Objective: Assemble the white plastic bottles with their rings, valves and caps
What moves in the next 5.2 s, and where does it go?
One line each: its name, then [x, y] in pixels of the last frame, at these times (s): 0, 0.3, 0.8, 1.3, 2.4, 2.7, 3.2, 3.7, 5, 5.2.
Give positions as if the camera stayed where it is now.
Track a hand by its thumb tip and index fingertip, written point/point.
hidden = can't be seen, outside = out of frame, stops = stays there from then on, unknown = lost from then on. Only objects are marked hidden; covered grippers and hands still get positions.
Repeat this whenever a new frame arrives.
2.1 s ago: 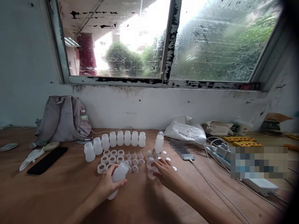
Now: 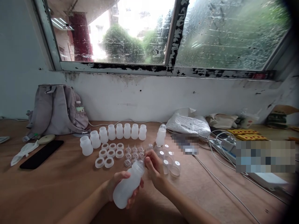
white plastic bottle: [126, 189] [129, 188] [123, 170] [121, 156] [151, 135] [149, 134] [151, 133] stops
white screw ring: [138, 168] [140, 167] [141, 163] [135, 174] [137, 173] [137, 174] [137, 175] [133, 176] [123, 164] [119, 161]
clear nipple valve: [142, 162] [144, 162] [143, 158] [136, 168] [137, 171] [136, 173] [137, 173] [137, 172] [136, 168] [137, 167]
left hand: [129, 173]/[141, 186] [132, 173]/[143, 185] [117, 151]/[133, 157] [115, 148]/[123, 145] [137, 173]/[138, 167] [138, 176]/[137, 170] [139, 181]/[138, 169] [137, 179]/[139, 168] [123, 169]/[128, 160] [119, 166]/[123, 157]
right hand: [146, 156]/[147, 163] [147, 154]/[147, 160] [143, 154]/[144, 159] [137, 165]/[137, 169] [157, 133]/[156, 134] [155, 133]/[152, 132] [149, 138]/[146, 136] [138, 173]/[138, 173] [139, 172]/[137, 168] [140, 170]/[135, 166]

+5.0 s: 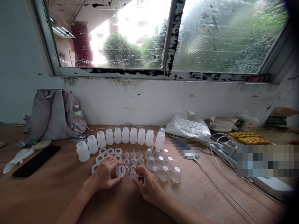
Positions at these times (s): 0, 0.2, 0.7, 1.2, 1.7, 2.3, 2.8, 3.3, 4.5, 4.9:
white plastic bottle: [160, 142] [160, 142] [160, 142] [160, 142] [160, 142] [160, 142] [158, 141] [145, 145] [129, 216] [117, 222]
clear nipple valve: [134, 175] [135, 174] [140, 169] stops
white screw ring: [161, 134] [161, 134] [161, 134] [161, 134] [161, 134] [161, 134] [161, 134] [157, 142] [139, 201] [137, 201]
clear nipple valve: [162, 131] [162, 131] [162, 131] [162, 131] [162, 131] [162, 131] [162, 135] [162, 141] [148, 195] [146, 195]
clear dome cap: [162, 131] [162, 131] [162, 131] [162, 131] [162, 131] [162, 131] [162, 130] [163, 141] [150, 196] [150, 196]
left hand: [121, 177]/[126, 166] [116, 173]/[120, 163] [117, 173]/[120, 162] [119, 171]/[121, 166] [122, 171]/[123, 171] [122, 170]/[125, 169] [122, 168]/[127, 167] [137, 169]/[133, 150] unknown
right hand: [136, 179]/[135, 175] [138, 178]/[133, 173] [147, 175]/[139, 168] [148, 174]/[139, 168] [149, 178]/[141, 175] [147, 178]/[139, 171] [156, 136]/[159, 127] [152, 146]/[158, 137] [145, 211]/[142, 190] [148, 216]/[142, 193]

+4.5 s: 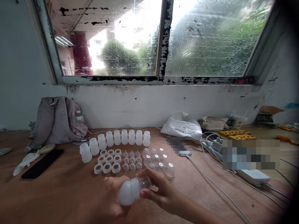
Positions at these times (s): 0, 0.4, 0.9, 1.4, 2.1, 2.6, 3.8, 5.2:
white plastic bottle: [126, 194] [118, 201] [103, 185] [124, 158] [135, 160] [126, 154] [117, 139] [155, 140]
white screw ring: [135, 188] [134, 189] [111, 165] [131, 153] [141, 147] [133, 139] [133, 169] [136, 177]
clear nipple valve: [143, 184] [142, 184] [113, 160] [136, 150] [143, 145] [135, 136] [133, 166] [136, 176]
clear dome cap: [144, 184] [143, 183] [175, 149] [167, 151] stops
right hand: [141, 195]/[138, 180] [142, 198]/[138, 181] [172, 152]/[171, 144] [156, 138]/[155, 137] [135, 143]/[142, 151] [137, 138]/[137, 138] [137, 162]/[133, 166] [159, 137]/[157, 137]

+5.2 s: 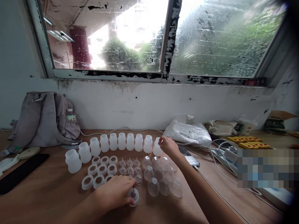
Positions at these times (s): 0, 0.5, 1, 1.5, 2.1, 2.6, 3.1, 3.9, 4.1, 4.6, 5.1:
white screw ring: [109, 179] [109, 179] [109, 179] [109, 179] [109, 179] [109, 179] [109, 179] [109, 179] [109, 179] [109, 179] [108, 187]
white screw ring: [133, 197] [132, 191] [130, 169] [130, 166] [139, 151] [141, 145] [141, 145] [135, 151] [127, 161] [83, 170] [82, 172]
clear nipple valve: [133, 194] [131, 188] [127, 168] [127, 165] [117, 150] [123, 152] [121, 155] stops
left hand: [133, 206]/[133, 193] [129, 191]/[131, 188] [127, 170]/[127, 169] [125, 164]/[127, 165] [119, 153]/[118, 151] [123, 154]/[124, 154] [121, 154]/[122, 153] [129, 154]/[134, 148] [125, 167]/[127, 166] [82, 173]/[83, 171] [111, 189]/[115, 185]
right hand: [162, 143]/[160, 142] [160, 142]/[159, 141] [144, 142]/[143, 141] [130, 170]/[129, 162] [139, 153]/[140, 148] [140, 147]/[140, 141] [140, 147]/[139, 142] [135, 152]/[140, 151] [130, 163]/[134, 161] [129, 166]/[129, 165] [136, 207]/[134, 212]

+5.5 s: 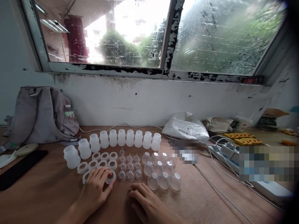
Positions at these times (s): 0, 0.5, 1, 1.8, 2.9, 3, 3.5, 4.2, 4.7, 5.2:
white screw ring: [110, 177] [124, 194] [131, 195] [133, 198] [137, 191] [139, 190] [140, 194] [142, 197] [131, 193] [132, 192]
clear nipple valve: [122, 175] [122, 175] [122, 175] [134, 197] [136, 186] [138, 187] [140, 191] [141, 193] [133, 187] [136, 189]
left hand: [111, 179]/[112, 177] [121, 200]/[124, 198] [119, 191]/[126, 176] [119, 210]/[122, 212] [132, 184]/[132, 185] [135, 190]/[133, 192] [139, 203]/[140, 195] [140, 208]/[140, 197] [125, 191]/[130, 186] [107, 171]/[113, 163]
right hand: [137, 205]/[129, 199] [137, 201]/[127, 195] [136, 204]/[132, 202] [140, 211]/[132, 189] [140, 195]/[141, 193] [139, 194]/[139, 190] [141, 196]/[142, 192] [143, 198]/[138, 190] [138, 189]/[135, 179] [138, 189]/[141, 191]

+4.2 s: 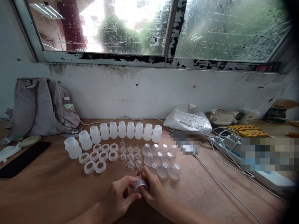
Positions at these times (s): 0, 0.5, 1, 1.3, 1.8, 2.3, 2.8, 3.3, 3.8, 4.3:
white plastic bottle: [73, 148] [73, 148] [73, 148] [72, 148] [122, 165] [126, 172] [125, 175] [127, 180] [128, 182] [124, 184]
white screw ring: [141, 185] [130, 181] [130, 178] [130, 177] [139, 164] [138, 169] [138, 171] [139, 178] [140, 178] [136, 170]
clear nipple valve: [141, 182] [133, 176] [136, 179] [136, 177] [145, 165] [144, 169] [143, 170] [145, 177] [145, 177] [141, 165]
left hand: [139, 196]/[140, 185] [125, 180]/[130, 176] [107, 161]/[113, 154] [78, 144]/[59, 136] [122, 171]/[125, 157] [128, 179]/[128, 166] [127, 181]/[129, 168] [129, 187]/[133, 173] [131, 191]/[133, 172] [129, 182]/[133, 170]
right hand: [142, 186]/[138, 179] [138, 178]/[134, 169] [138, 178]/[140, 180] [140, 178]/[140, 177] [150, 169]/[149, 167] [151, 170]/[147, 169] [150, 171]/[147, 171] [149, 172]/[155, 183] [147, 175]/[151, 181] [145, 189]/[143, 167]

